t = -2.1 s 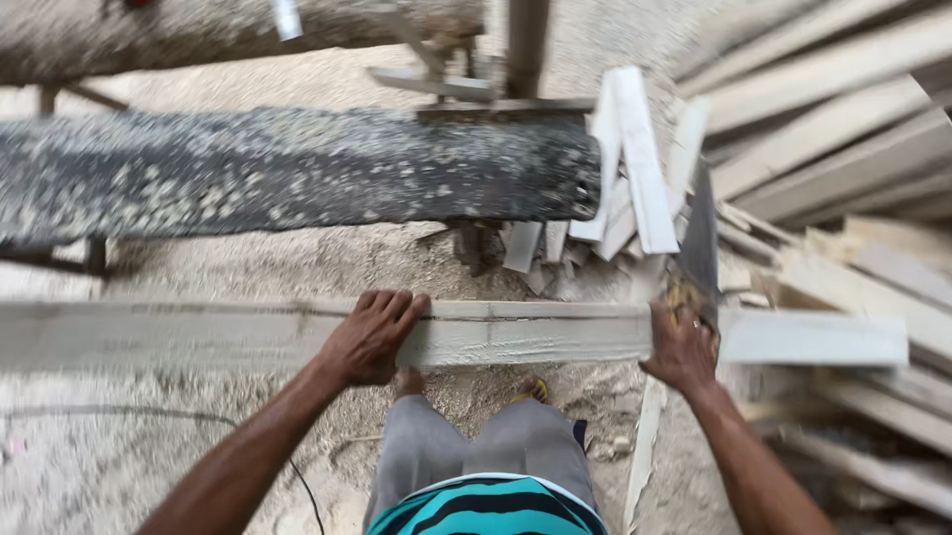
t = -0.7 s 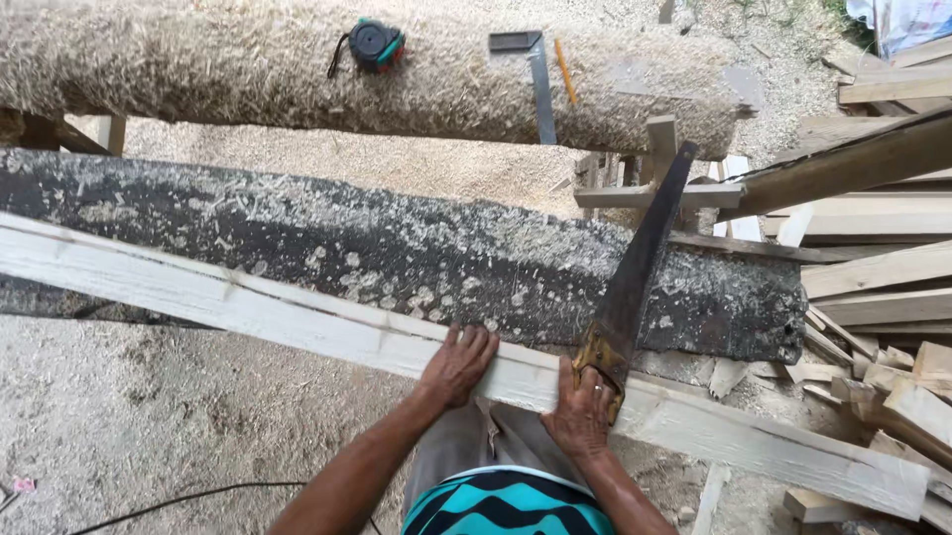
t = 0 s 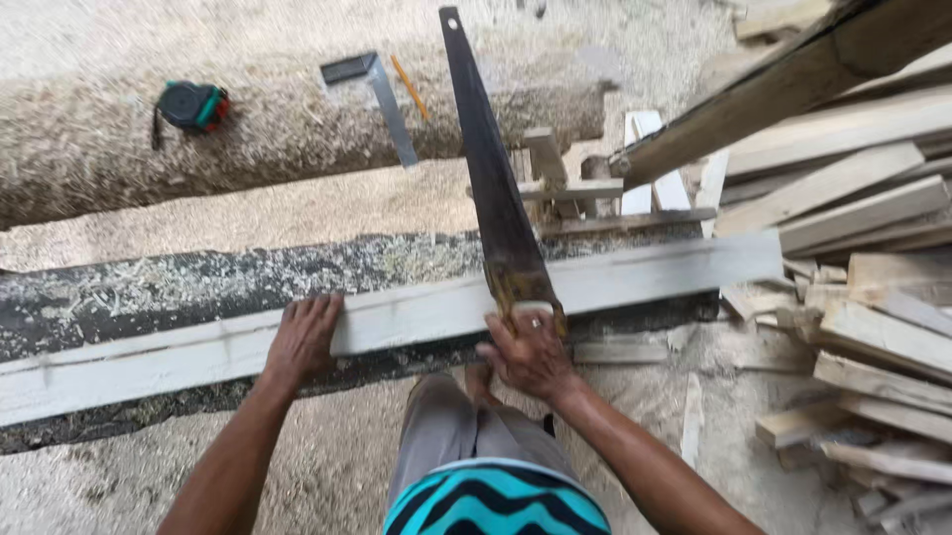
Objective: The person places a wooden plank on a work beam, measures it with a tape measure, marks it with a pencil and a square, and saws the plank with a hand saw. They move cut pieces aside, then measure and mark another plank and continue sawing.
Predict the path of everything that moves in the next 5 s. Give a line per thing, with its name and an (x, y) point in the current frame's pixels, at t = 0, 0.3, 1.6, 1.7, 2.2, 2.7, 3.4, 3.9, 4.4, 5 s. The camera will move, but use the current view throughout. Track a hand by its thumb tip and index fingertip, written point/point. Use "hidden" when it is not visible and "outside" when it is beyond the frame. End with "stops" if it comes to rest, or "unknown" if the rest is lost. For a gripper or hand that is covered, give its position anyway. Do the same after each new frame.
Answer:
long pale wooden plank: (364, 322) (361, 326) (360, 331) (360, 331) (360, 331) (360, 331) (474, 308) (476, 310) (482, 299) (362, 337)
metal try square: (382, 97) (382, 97) (381, 95) (393, 114) (627, 301) (742, 284) (748, 265) (749, 265) (740, 267) (661, 258)
orange pencil: (409, 86) (409, 86) (446, 123) (471, 127) (657, 314) (747, 324) (759, 293) (769, 253) (794, 322) (695, 257)
left hand: (333, 361)/(341, 292) (324, 361)/(342, 299) (430, 135)/(435, 147) (443, 172)/(448, 187) (614, 383)/(607, 378) (712, 312)/(699, 280) (724, 247)/(709, 219) (726, 250)/(708, 224) (716, 247)/(701, 224) (613, 242)/(604, 221)
right hand: (484, 351)/(490, 319) (480, 315)/(485, 293) (453, 156)/(456, 130) (475, 182)/(467, 157) (649, 317)/(649, 323) (724, 318)/(720, 322) (750, 285)/(732, 296) (765, 260)/(760, 243) (794, 321)/(781, 316) (702, 268)/(694, 278)

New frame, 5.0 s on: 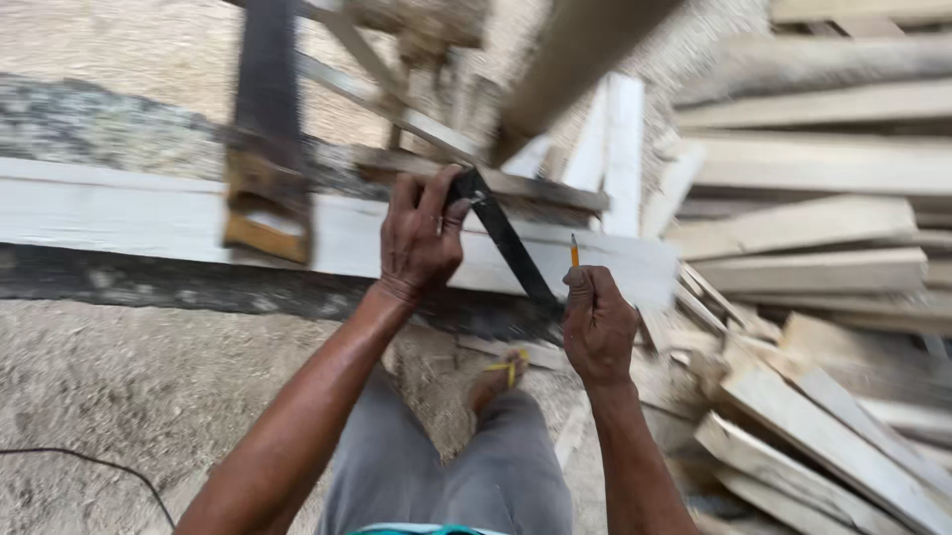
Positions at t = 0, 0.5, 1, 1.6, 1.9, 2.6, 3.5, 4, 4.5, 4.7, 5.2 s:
long pale wooden plank: (193, 218) (193, 218) (193, 218) (193, 218) (193, 218) (193, 218) (335, 261) (329, 273) (312, 274) (317, 276) (309, 275)
hand saw with wooden handle: (268, 111) (268, 111) (268, 111) (353, 92) (348, 114) (693, 400) (687, 352) (659, 352) (658, 295) (658, 399) (643, 422)
metal try square: (506, 238) outside outside outside outside hidden hidden hidden hidden hidden hidden
orange pencil: (574, 254) (290, 6) outside outside outside hidden hidden hidden hidden hidden hidden
left hand: (465, 199)/(456, 165) (75, 7)/outside outside (228, 135)/(212, 122) (233, 148)/(237, 141) (590, 336)/(590, 273) (617, 280)/(583, 283) (626, 290)/(582, 293) stops
right hand: (576, 271)/(568, 282) (295, 41)/(298, 10) outside (287, 302)/(301, 256) (339, 309)/(341, 269) outside (699, 453)/(695, 412) (670, 478)/(672, 436) (652, 393)/(660, 361) (680, 520)/(685, 475) outside/(675, 505)

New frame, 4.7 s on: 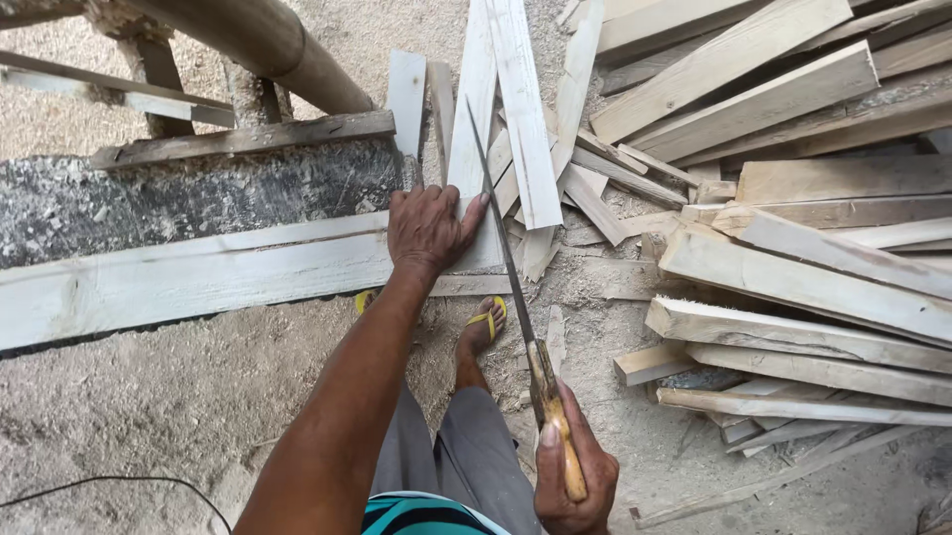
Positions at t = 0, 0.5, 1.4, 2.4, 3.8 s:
long pale wooden plank: (223, 273) (216, 274) (211, 274) (217, 277) (197, 279)
hand saw with wooden handle: (521, 305) (521, 330) (507, 283) (498, 254) (479, 170)
right hand: (552, 420)/(560, 374) (550, 448)/(564, 404) (525, 410)/(541, 369) (517, 386)/(530, 339) (485, 260)/(489, 229)

